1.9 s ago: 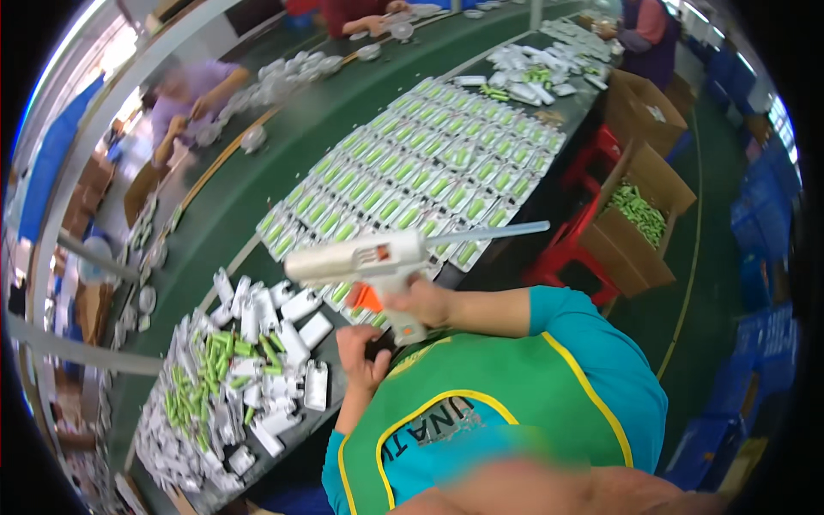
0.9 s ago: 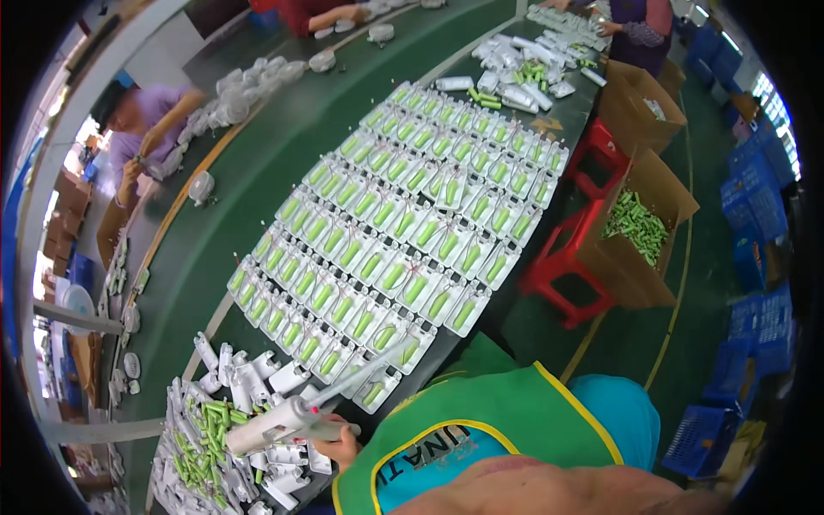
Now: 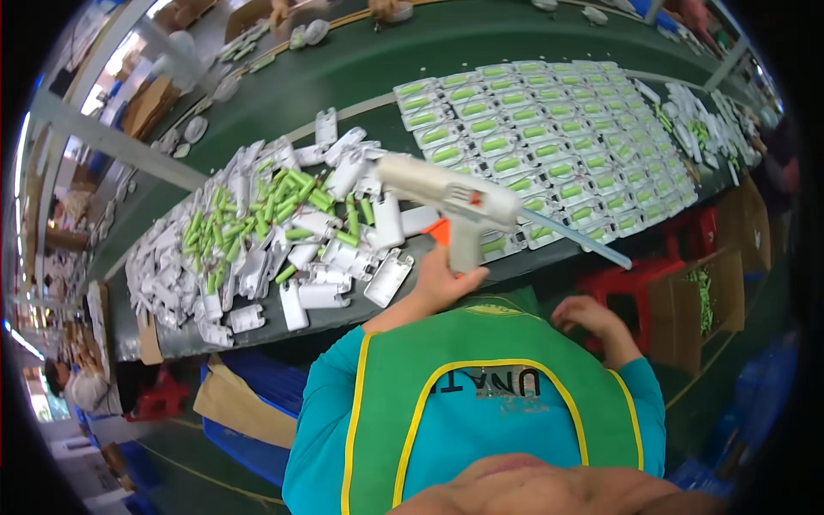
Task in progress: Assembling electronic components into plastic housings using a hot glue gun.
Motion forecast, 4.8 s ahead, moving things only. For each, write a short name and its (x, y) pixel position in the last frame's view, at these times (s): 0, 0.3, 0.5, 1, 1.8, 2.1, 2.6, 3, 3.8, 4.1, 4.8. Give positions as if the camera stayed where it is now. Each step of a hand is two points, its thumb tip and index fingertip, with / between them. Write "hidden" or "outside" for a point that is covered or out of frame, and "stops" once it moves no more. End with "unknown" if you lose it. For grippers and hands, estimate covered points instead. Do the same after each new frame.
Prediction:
white hot glue gun with orange trigger: (461, 206) (538, 217) (546, 190) (605, 157) (589, 172) (592, 169) (583, 167) (584, 170) (579, 172) (575, 167) (575, 166)
white plastic housing: (326, 127) (326, 127) (326, 127) (326, 127) (326, 127) (326, 127) (326, 127) (326, 127) (326, 127) (329, 111) (347, 108)
white plastic housing: hidden hidden hidden hidden hidden hidden (393, 136) (403, 153) (385, 148) stops
white plastic housing: hidden hidden hidden hidden hidden hidden hidden (350, 137) (383, 122) (390, 167) (390, 167)
left hand: (483, 273)/(466, 252) (514, 296)/(498, 267) (466, 260)/(457, 224) (402, 234)/(410, 192) (426, 200)/(425, 181) (432, 188)/(433, 167) (389, 153)/(386, 140) (402, 181)/(405, 161) (382, 127)/(377, 117) (350, 137)/(341, 130) (358, 147)/(357, 127)
right hand: (563, 316)/(556, 316) (501, 275)/(493, 224) (523, 233)/(504, 192) (608, 200)/(579, 171) (586, 214)/(559, 190) (590, 212)/(563, 188) (582, 213)/(556, 190) (584, 212)/(559, 190) (579, 212)/(555, 191) (577, 207)/(552, 188) (574, 203)/(553, 185)

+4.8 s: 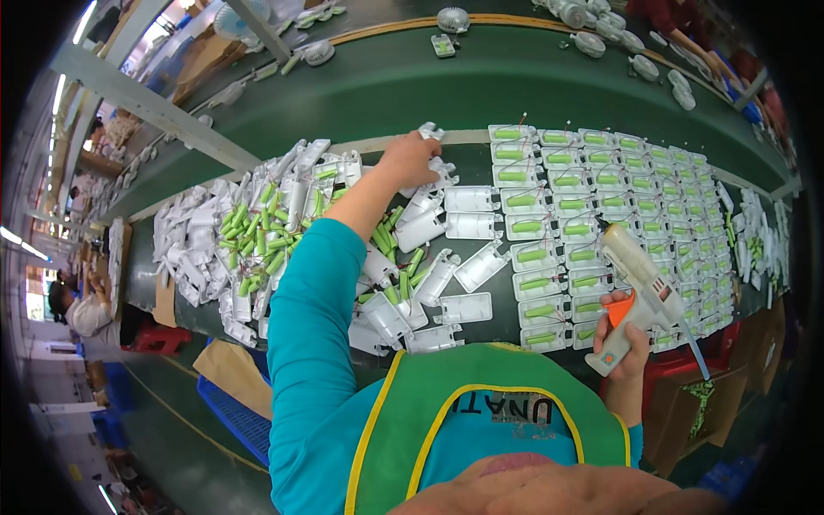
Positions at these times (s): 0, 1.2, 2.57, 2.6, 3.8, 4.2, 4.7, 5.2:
white hot glue gun with orange trigger: (645, 283) (641, 288) (511, 128) (510, 129) (509, 133) (521, 131) (525, 135) (529, 138)
white plastic housing: (430, 133) (472, 135) (445, 139) stops
left hand: (432, 177)/(435, 154) (465, 129)/(471, 123) (446, 178)/(444, 161) (446, 175)/(445, 158) (383, 166)/(379, 161) (326, 170)/(327, 169) (328, 186)/(333, 173) (320, 143)/(322, 134)
right hand: (631, 323)/(617, 292) (627, 326)/(614, 295) (509, 144)/(504, 155) (508, 144)/(504, 155) (506, 153)/(502, 162) (516, 156)/(519, 165) (525, 152)/(518, 162) (528, 154)/(521, 163)

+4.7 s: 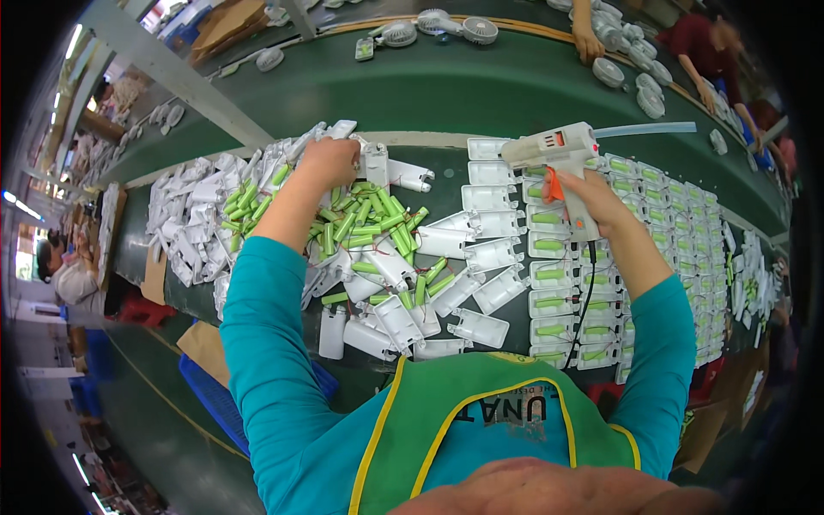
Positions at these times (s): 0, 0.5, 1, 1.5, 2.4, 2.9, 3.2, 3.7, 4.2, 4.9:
green cylindrical battery with wires: hidden (340, 117) (488, 134) (498, 148) (496, 149) (490, 145) (493, 150) stops
left hand: (346, 175)/(352, 162) (347, 128)/(349, 119) (477, 137)/(475, 132) (486, 154)/(484, 140) stops

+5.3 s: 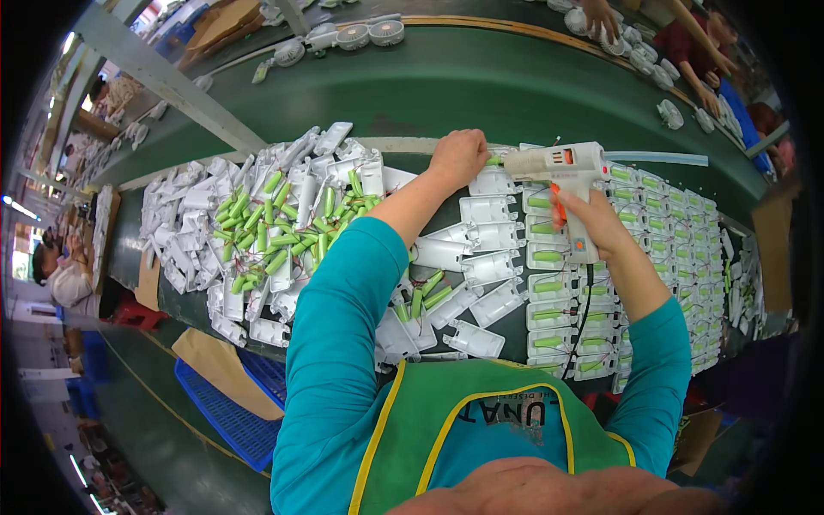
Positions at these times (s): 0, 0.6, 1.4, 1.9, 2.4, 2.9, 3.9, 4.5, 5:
white hot glue gun with orange trigger: (568, 169) (578, 170) (584, 182) (578, 190) (577, 191) (569, 194) (559, 187) (572, 189) (567, 183)
white plastic housing: (333, 138) (336, 131) (351, 143) (307, 236) (198, 206) (215, 232) stops
green cylindrical battery with wires: hidden hidden hidden hidden hidden hidden (430, 166) (489, 182) (493, 183)
left hand: (486, 154)/(480, 148) (348, 138)/(318, 123) (345, 161)/(345, 141) (295, 231)/(296, 214) (213, 201)/(186, 196) (383, 207)/(392, 202) (433, 175)/(427, 161) (480, 181)/(479, 174) (483, 179)/(481, 178)
right hand: (560, 193)/(553, 200) (587, 193)/(566, 193) (586, 211)/(567, 204) (582, 220)/(562, 211) (583, 224)/(562, 215) (570, 227)/(552, 221) (550, 217)/(546, 221) (571, 214)/(557, 215) (562, 208)/(552, 217)

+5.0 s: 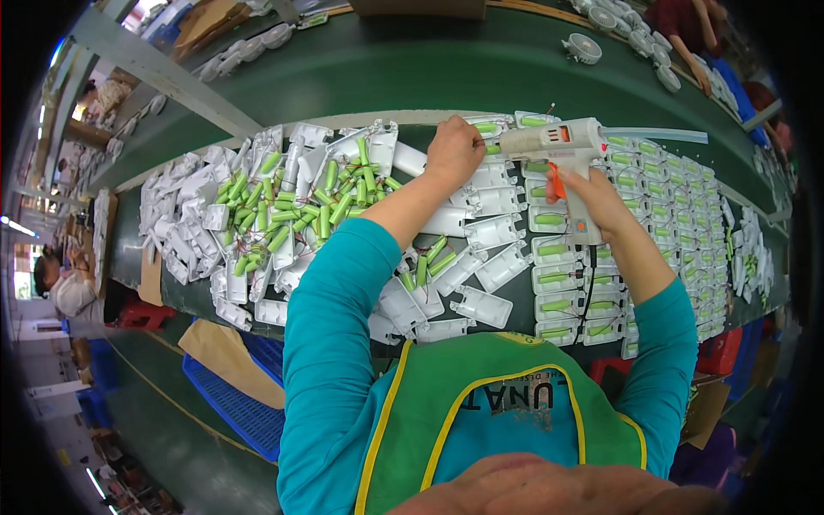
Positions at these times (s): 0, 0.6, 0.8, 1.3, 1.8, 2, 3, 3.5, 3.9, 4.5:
white hot glue gun with orange trigger: (564, 145) (570, 152) (572, 148) (575, 147) (583, 148) (574, 155) (568, 167) stops
left hand: (480, 148)/(478, 147) (482, 141)/(478, 138) (482, 138)/(480, 133) (489, 197)/(482, 181) (480, 172)/(483, 165) (475, 188)/(471, 160) (359, 154)/(360, 153) (359, 141)/(351, 140) (474, 142)/(469, 136) (478, 160)/(477, 155)
right hand: (561, 169)/(552, 180) (571, 172)/(556, 176) (573, 168)/(557, 171) (577, 166)/(558, 169) (582, 167)/(563, 169) (577, 179)/(558, 181) (566, 194)/(557, 200) stops

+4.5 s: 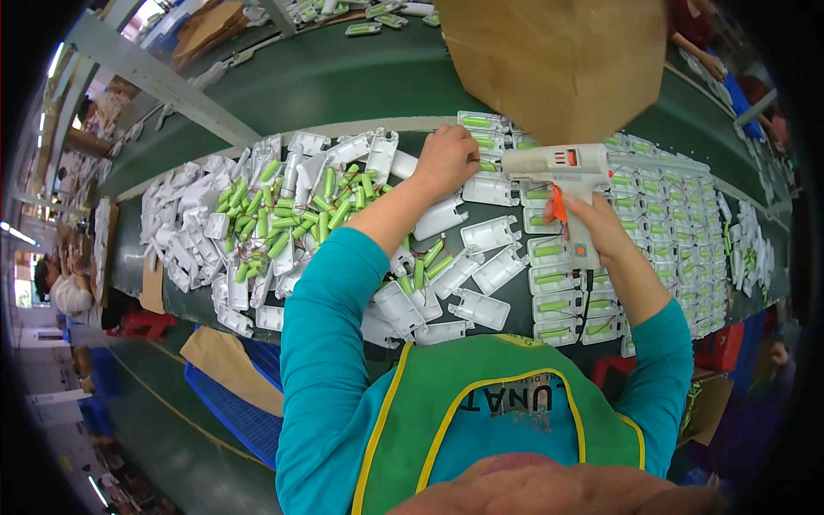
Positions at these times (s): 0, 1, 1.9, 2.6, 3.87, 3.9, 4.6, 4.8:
white hot glue gun with orange trigger: (568, 169) (563, 170) (549, 194) (575, 199) (545, 197) (546, 198) (568, 188) (590, 193)
white housing with green battery: hidden hidden (590, 125) (590, 125) (644, 159) (653, 175) hidden hidden
left hand: (474, 164)/(473, 160) (476, 163)/(473, 160) (437, 231)/(435, 204) (460, 226)/(460, 214) (553, 301)/(549, 277) (553, 301)/(549, 278) (580, 308)/(581, 263) (584, 308)/(577, 269)
right hand: (566, 197)/(553, 198) (559, 197)/(550, 202) (551, 224)/(539, 224) (576, 231)/(560, 222) (652, 182)/(649, 152) (661, 197)/(659, 165) (595, 282)/(560, 235) (581, 262)/(555, 211)

